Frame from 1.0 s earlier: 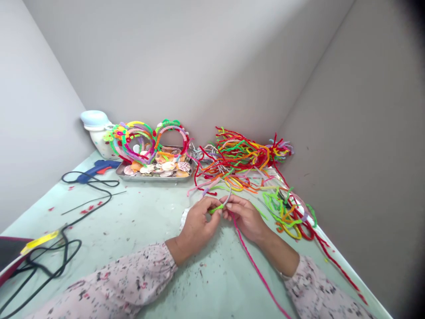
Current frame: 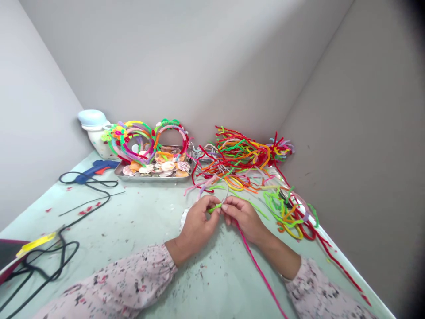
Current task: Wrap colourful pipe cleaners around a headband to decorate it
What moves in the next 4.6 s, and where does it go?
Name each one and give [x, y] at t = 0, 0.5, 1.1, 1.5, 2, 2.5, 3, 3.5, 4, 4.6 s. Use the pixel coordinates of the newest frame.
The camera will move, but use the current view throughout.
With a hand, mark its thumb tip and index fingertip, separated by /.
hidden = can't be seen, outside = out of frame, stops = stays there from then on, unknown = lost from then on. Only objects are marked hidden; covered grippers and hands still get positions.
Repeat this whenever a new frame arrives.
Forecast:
thin white headband partly wrapped in green: [218, 192] [217, 192] [216, 191] [216, 193] [214, 193] [212, 190] stops
long pink pipe cleaner: [254, 262] [255, 263] [253, 263] [251, 266] [254, 270] [254, 270] [255, 265] [282, 255] [273, 199] [274, 213]
right hand: [223, 205]/[222, 210] [223, 204]/[224, 209] [228, 210]/[225, 184] [227, 212]/[224, 183] [226, 211]/[222, 188] [222, 207]/[223, 205] [228, 202]/[223, 200] [221, 205]/[218, 200] [225, 202]/[226, 200] [223, 204]/[224, 203]

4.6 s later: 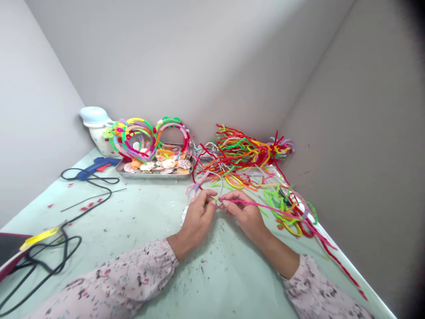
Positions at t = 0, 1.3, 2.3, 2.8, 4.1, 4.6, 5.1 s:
thin white headband partly wrapped in green: [212, 186] [212, 186] [214, 187] [214, 187] [216, 189] [216, 192] [216, 194]
long pink pipe cleaner: [274, 209] [269, 205] [270, 204] [273, 205] [270, 209] [274, 214] [268, 189]

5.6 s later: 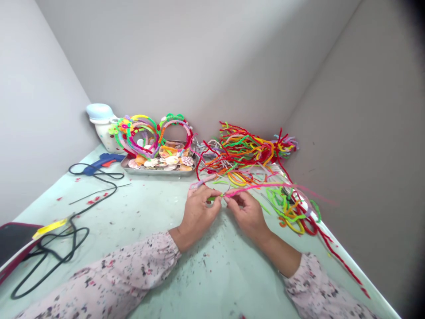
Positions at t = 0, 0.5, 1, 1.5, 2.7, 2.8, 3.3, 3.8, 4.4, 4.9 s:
long pink pipe cleaner: [275, 185] [287, 177] [263, 162] [253, 162] [257, 159] [260, 158] [246, 150] [237, 157] [232, 161] [229, 163]
left hand: [218, 199]/[222, 197] [219, 201]/[222, 200] [221, 202]/[225, 204] [223, 203]/[226, 205] [222, 204]/[227, 202] [222, 203]/[227, 202] [221, 204]/[226, 207] [220, 204]/[225, 206] [219, 201]/[222, 200] [220, 201]/[224, 200]

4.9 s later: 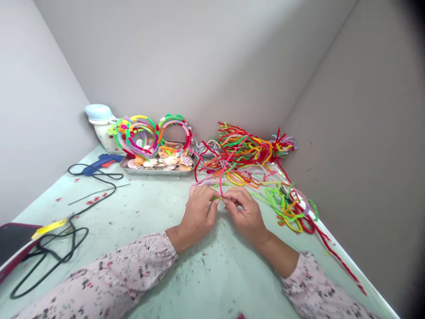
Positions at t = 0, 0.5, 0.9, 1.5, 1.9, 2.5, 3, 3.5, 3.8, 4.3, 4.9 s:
thin white headband partly wrapped in green: [217, 198] [217, 198] [217, 197] [218, 196] [218, 196] [219, 198] [219, 196] [220, 197] [219, 196] [213, 190] [209, 188]
long pink pipe cleaner: [228, 162] [229, 162] [231, 163] [231, 163] [233, 164] [232, 166] [233, 165] [234, 169] [234, 171] [235, 178] [235, 185]
left hand: [218, 200]/[222, 200] [218, 201]/[222, 200] [218, 201]/[222, 201] [217, 201]/[222, 200] [217, 201]/[222, 200] [217, 201]/[223, 202] [218, 201]/[224, 202] [218, 201]/[224, 202] [219, 200]/[226, 195] [211, 193]/[215, 189] [207, 190]/[210, 187]
right hand: [226, 201]/[222, 197] [227, 201]/[222, 197] [228, 201]/[222, 197] [226, 202]/[223, 198] [226, 201]/[223, 200] [226, 202]/[225, 204] [226, 201]/[224, 198] [226, 202]/[224, 205] [225, 201]/[223, 200] [226, 200]/[225, 193] [214, 216]/[209, 211]

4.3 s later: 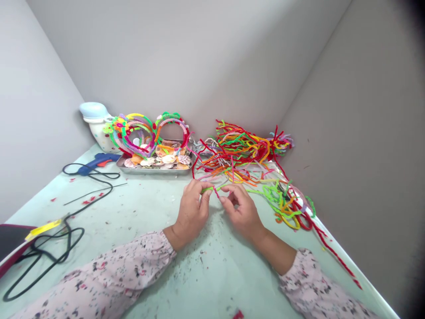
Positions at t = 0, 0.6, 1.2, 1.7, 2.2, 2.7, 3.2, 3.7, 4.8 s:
long pink pipe cleaner: [232, 175] [233, 182] [265, 237] [293, 239] [292, 243] [289, 250] [278, 247] [276, 247] [276, 237]
left hand: [208, 191]/[213, 187] [205, 189]/[208, 185] [211, 195]/[215, 192] [217, 198]/[220, 195] [214, 199]/[218, 197] [216, 198]/[220, 195] stops
right hand: [224, 198]/[223, 191] [212, 214]/[207, 210] [219, 203]/[219, 195] [224, 200]/[222, 201] [222, 201]/[219, 205] [222, 203]/[220, 202] [226, 201]/[224, 193] stops

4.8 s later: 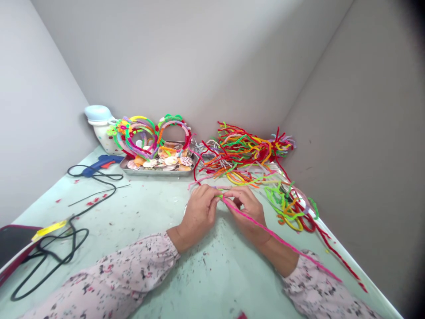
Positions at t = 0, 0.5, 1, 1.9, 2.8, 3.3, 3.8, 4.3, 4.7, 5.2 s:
thin white headband partly wrapped in green: [220, 194] [219, 193] [219, 194] [219, 196] [220, 198] [218, 198] [219, 199] [218, 199] stops
long pink pipe cleaner: [279, 239] [282, 220] [284, 202] [258, 167] [253, 169] [253, 167] [253, 165] [250, 173] [239, 167] [239, 166]
left hand: [218, 198]/[224, 197] [216, 198]/[223, 198] [217, 198]/[222, 197] [217, 199]/[222, 199] [218, 200]/[223, 200] [220, 202]/[222, 202] [222, 203]/[223, 203] [220, 204]/[222, 204] [221, 205]/[221, 207] [221, 205]/[220, 207]
right hand: [227, 199]/[224, 196] [227, 199]/[223, 196] [226, 198]/[223, 196] [226, 198]/[225, 200] [227, 197]/[227, 202] [227, 197]/[226, 202] stops

